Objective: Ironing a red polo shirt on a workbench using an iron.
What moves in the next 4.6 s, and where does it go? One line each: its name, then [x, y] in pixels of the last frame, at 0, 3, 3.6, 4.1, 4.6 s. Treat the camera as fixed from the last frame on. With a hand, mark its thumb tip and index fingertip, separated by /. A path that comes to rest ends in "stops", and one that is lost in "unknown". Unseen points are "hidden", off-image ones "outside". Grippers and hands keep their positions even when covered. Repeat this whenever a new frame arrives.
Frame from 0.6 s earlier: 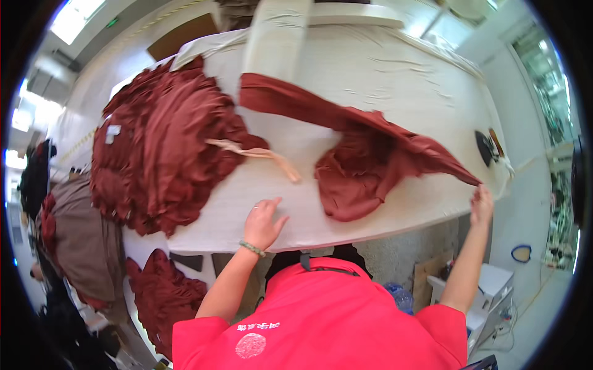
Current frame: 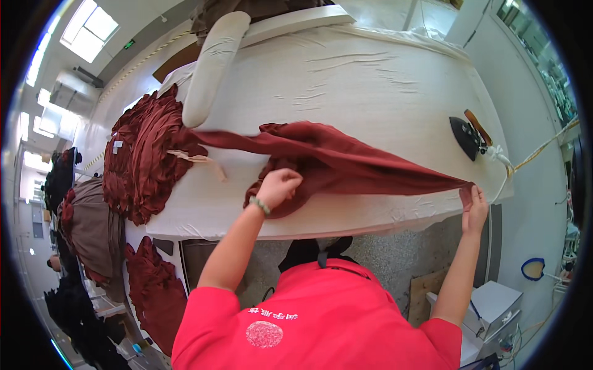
dark red long-sleeved shirt: [320, 162] [359, 136] [381, 123] [376, 148] [310, 31]
left hand: [296, 177]/[290, 169] [504, 262]/[489, 227] [364, 146]/[363, 139] [391, 205]/[388, 209] [169, 36]/[167, 25]
right hand: [470, 186]/[466, 184] [459, 166]/[458, 164] [453, 133]/[457, 113] [517, 133]/[515, 129] [492, 102]/[491, 93]

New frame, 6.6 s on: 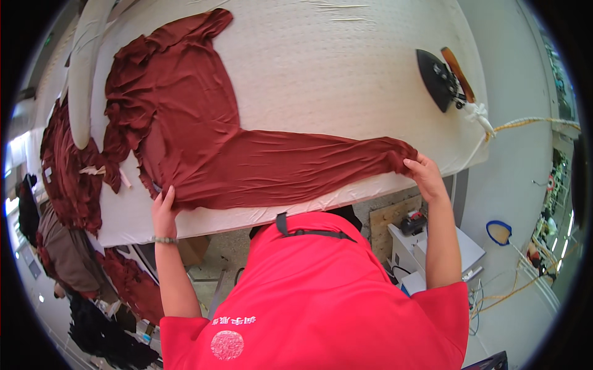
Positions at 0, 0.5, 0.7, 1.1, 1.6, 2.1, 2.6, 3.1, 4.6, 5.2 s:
dark red long-sleeved shirt: [195, 125] [184, 108] [209, 131] [215, 138] [213, 139] [213, 120] [210, 110] [206, 115] [199, 115] [233, 139]
left hand: [168, 187]/[172, 184] [130, 168]/[134, 162] [184, 194]/[188, 195] [179, 202]/[175, 205] [191, 209]/[182, 207] [265, 138]/[271, 121] [255, 141]/[255, 132] [253, 139]/[251, 133] [256, 133]/[249, 130] [351, 154]/[356, 138]
right hand: [410, 151]/[405, 150] [436, 84]/[439, 67] [420, 129]/[417, 118] [423, 128]/[414, 119] [421, 146]/[415, 141] [414, 144]/[416, 140] [414, 144]/[416, 142] [418, 134]/[419, 133] [416, 117]/[419, 120] [416, 117]/[421, 118]

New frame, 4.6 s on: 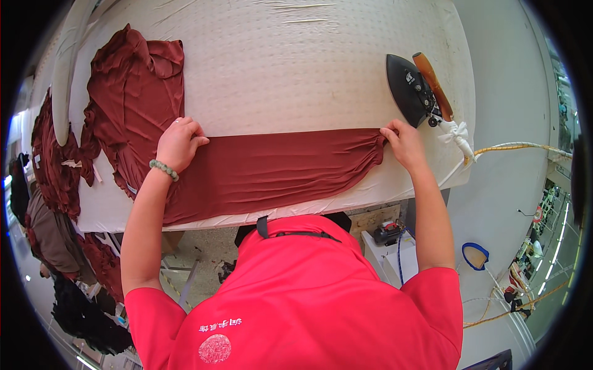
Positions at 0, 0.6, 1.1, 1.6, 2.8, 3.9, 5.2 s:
dark red long-sleeved shirt: [148, 125] [167, 151] [172, 150] [178, 155] [181, 161] [180, 154] [180, 154]
black iron with wooden handle: [414, 90] [414, 90] [414, 90] [414, 90] [406, 84] [365, 109] [275, 77]
left hand: [205, 140]/[198, 137] [296, 168]/[301, 152] [329, 160]/[334, 140] [353, 158]/[357, 136] [379, 155]/[381, 133] [306, 140]/[308, 127] [143, 192]/[135, 188]
right hand: [383, 130]/[388, 133] [383, 130]/[389, 131] [383, 125]/[387, 125] [382, 124]/[386, 125] [421, 87]/[428, 75] [389, 109]/[371, 89] [278, 67]/[287, 46]

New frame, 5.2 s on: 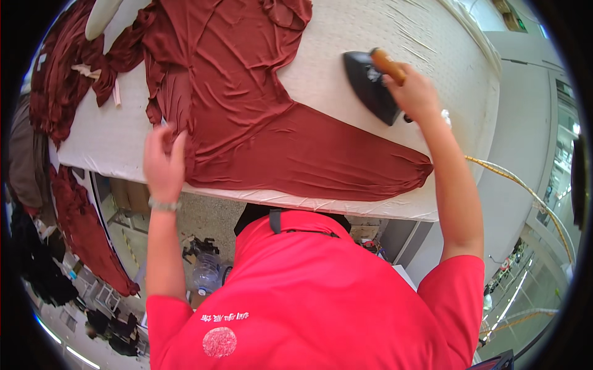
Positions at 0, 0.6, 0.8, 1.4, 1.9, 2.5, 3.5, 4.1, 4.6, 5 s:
dark red long-sleeved shirt: [246, 102] [240, 100] [234, 95] [244, 98] [258, 113] [242, 115] [243, 114] [228, 46] [294, 90] [295, 91]
black iron with wooden handle: [375, 83] [428, 94] [428, 94] [428, 94] [422, 90] [383, 155] [442, 96] [439, 103] stops
left hand: [182, 137]/[172, 128] [176, 167]/[175, 165] [175, 146]/[175, 142] [396, 182]/[408, 168] [367, 191]/[377, 165] [189, 170]/[182, 166] [177, 168]/[173, 161] outside [226, 147]/[223, 155] [241, 141]/[230, 148]
right hand: [386, 78]/[395, 65] [422, 169]/[432, 169] [418, 164]/[418, 166] [426, 166]/[424, 163] [441, 110]/[455, 97] [404, 156]/[410, 139] [450, 93]/[459, 92] [468, 131]/[466, 121] [471, 172]/[471, 173] [440, 162]/[437, 170]

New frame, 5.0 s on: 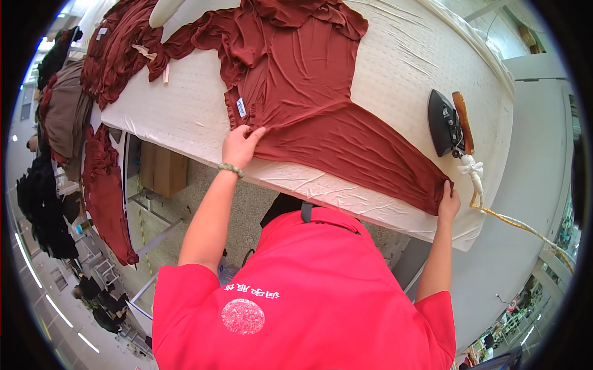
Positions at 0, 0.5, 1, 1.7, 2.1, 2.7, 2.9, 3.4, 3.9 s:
dark red long-sleeved shirt: [310, 97] [313, 124] [310, 133] [294, 117] [291, 111] [295, 116] [301, 119] [303, 125] [321, 96]
black iron with wooden handle: [448, 123] [448, 123] [446, 122] [311, 162] [320, 152] [296, 161] [315, 166] [462, 156] [459, 155]
left hand: [258, 129]/[249, 135] [255, 156]/[246, 165] [254, 161]/[249, 169] [256, 165]/[251, 173] [251, 170]/[248, 173] [241, 175]/[240, 177] [239, 180]/[240, 182] [251, 160]/[245, 150] [332, 54]/[324, 53]
right hand: [448, 183]/[446, 192] [448, 208]/[454, 212] [449, 119]/[466, 111] [310, 171]/[316, 150] [319, 163]/[324, 146] [300, 167]/[305, 144] [318, 171]/[324, 152] [466, 147]/[470, 155] [469, 146]/[472, 155]

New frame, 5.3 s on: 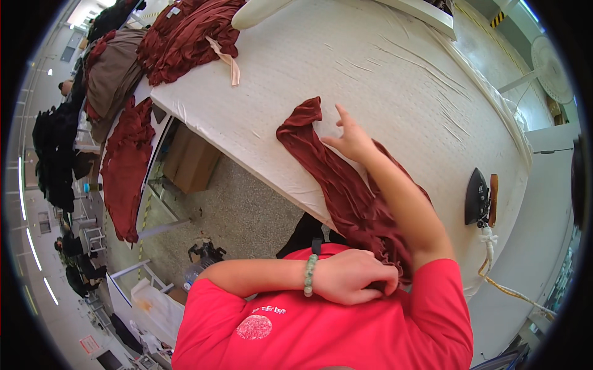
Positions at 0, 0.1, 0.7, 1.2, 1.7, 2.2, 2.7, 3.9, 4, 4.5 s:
dark red long-sleeved shirt: [361, 213] [346, 194] [354, 41] [330, 108] [328, 118] [337, 118] [375, 79] [322, 130] [322, 126] [324, 131]
left hand: [378, 297]/[385, 289] [364, 268]/[368, 262] [215, 12]/[216, 6] [291, 116]/[295, 120] [254, 109]/[257, 104] [272, 101]/[280, 95] unknown
right hand: [325, 138]/[332, 113] [320, 123]/[328, 105] [519, 244]/[518, 236] [432, 256]/[430, 258] [422, 273]/[425, 271] [411, 261]/[414, 265] [506, 201]/[503, 194] [440, 249]/[437, 243] [440, 251]/[436, 246] [432, 255]/[429, 251]

